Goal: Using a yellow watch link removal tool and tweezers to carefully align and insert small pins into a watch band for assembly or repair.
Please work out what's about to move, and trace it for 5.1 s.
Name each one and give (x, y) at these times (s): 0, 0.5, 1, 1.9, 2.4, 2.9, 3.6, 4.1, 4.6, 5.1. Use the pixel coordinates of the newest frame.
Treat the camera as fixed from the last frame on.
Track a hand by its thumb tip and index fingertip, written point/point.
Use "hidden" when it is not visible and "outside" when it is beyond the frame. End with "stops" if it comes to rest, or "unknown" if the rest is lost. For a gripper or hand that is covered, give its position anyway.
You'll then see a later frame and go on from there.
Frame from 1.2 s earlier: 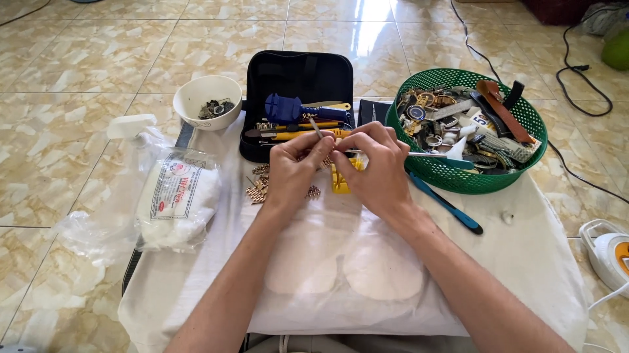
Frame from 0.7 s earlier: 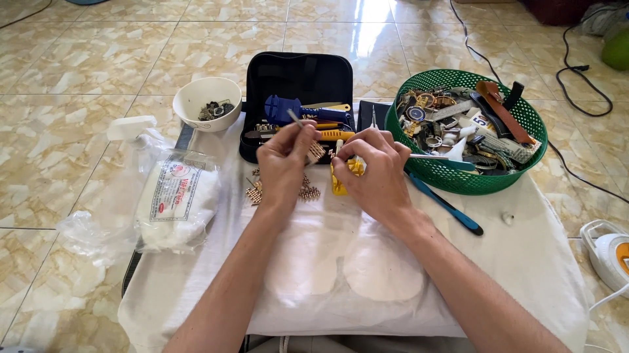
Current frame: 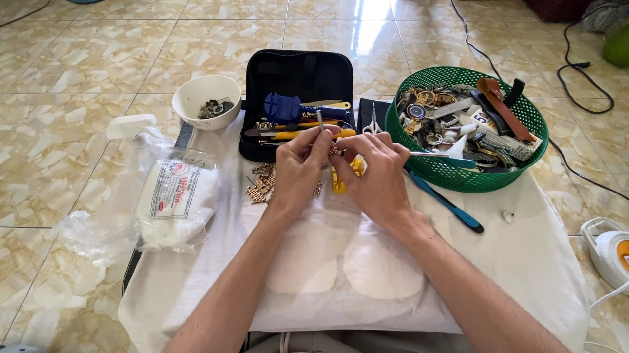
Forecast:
rose-gold metal watch band: (333, 152) (338, 154) (333, 162) (330, 169) (329, 170) (329, 169) (327, 166) (325, 164) (326, 159) (324, 155)
thin steel pin punch: (320, 122) (323, 121) (324, 119) (323, 126) (320, 134) (326, 137) (302, 137) (311, 153) (310, 147) (311, 139)
left hand: (332, 134)/(340, 129) (334, 134)/(341, 123) (334, 130)/(340, 123) (332, 137)/(335, 130) (330, 141)/(335, 138) (334, 145)/(335, 138) (314, 139)/(316, 129) (323, 170)/(334, 141) (324, 167)/(324, 130) (323, 152)/(315, 122)
right hand: (331, 156)/(333, 146) (340, 158)/(338, 144) (340, 159)/(339, 150) (336, 171)/(333, 165) (337, 172)/(339, 167) (336, 170)/(339, 166) (337, 166)/(338, 164) (341, 160)/(338, 161) (344, 158)/(342, 152) (351, 162)/(339, 150)

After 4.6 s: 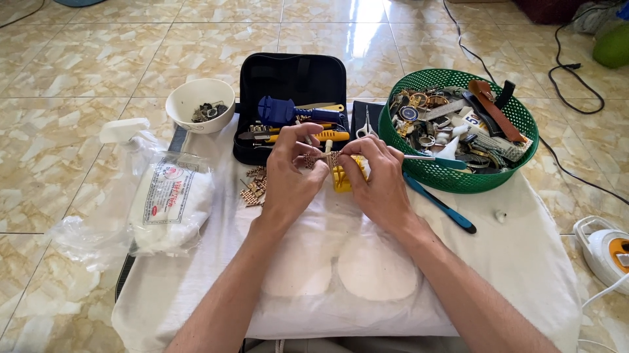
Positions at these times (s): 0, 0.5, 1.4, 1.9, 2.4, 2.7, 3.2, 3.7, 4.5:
rose-gold metal watch band: (322, 159) (320, 154) (326, 160) (326, 168) (328, 168) (330, 168) (336, 163) stops
thin steel pin punch: (307, 147) (308, 139) (312, 133) (317, 132) (317, 133) (320, 137) (327, 141) (328, 140) (333, 144)
left hand: (321, 166)/(321, 130) (320, 151)/(311, 122) (315, 142)/(304, 107) (326, 140)/(323, 126) (326, 138)/(326, 129) (331, 141)/(332, 131) (335, 147)/(342, 140) (335, 145)/(341, 138) (343, 151)/(347, 143)
right hand: (341, 157)/(338, 151) (348, 161)/(336, 150) (337, 162)/(331, 150) (339, 163)/(335, 153) (342, 163)/(336, 157) (339, 165)/(334, 160) (347, 168)/(348, 150) stops

